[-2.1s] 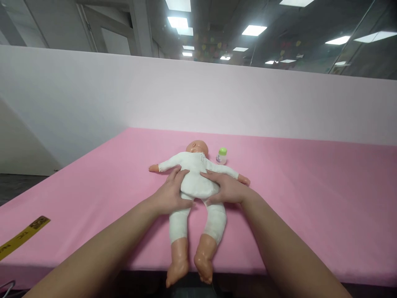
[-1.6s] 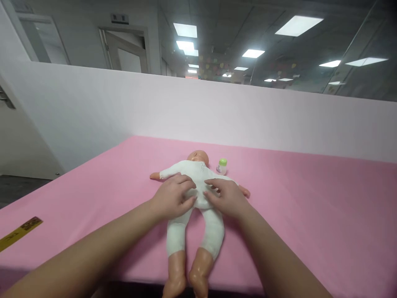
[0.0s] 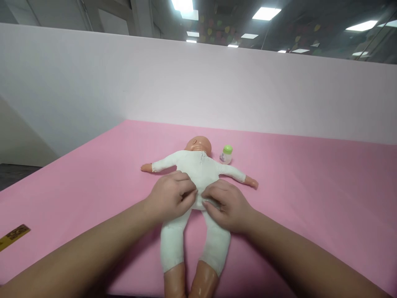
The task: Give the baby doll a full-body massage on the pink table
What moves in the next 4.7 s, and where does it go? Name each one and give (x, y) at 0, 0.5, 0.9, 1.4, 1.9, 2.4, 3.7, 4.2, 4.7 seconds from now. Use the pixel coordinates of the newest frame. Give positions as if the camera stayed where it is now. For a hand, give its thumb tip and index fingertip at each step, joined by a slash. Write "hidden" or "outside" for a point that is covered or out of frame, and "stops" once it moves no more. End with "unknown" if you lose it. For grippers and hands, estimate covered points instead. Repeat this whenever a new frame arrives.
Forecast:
left hand: (193, 192)/(192, 197) (193, 193)/(197, 193) (192, 188)/(202, 177) (193, 182)/(188, 193) (192, 186)/(202, 180) (191, 191)/(201, 173) (193, 191)/(195, 162) (192, 181)/(190, 163) (191, 177)/(185, 158)
right hand: (207, 203)/(203, 201) (204, 192)/(200, 193) (203, 195)/(202, 179) (205, 187)/(203, 190) (205, 187)/(199, 183) (210, 184)/(206, 177) (208, 186)/(208, 164) (211, 181)/(211, 168) (210, 180)/(213, 164)

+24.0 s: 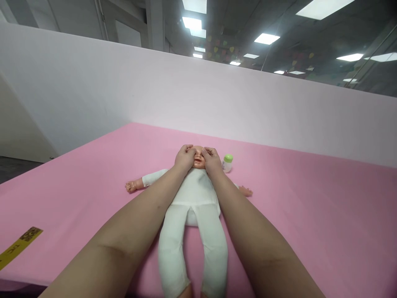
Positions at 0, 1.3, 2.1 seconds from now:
left hand: (195, 150)/(194, 147) (197, 151)/(193, 146) (199, 162)/(192, 145)

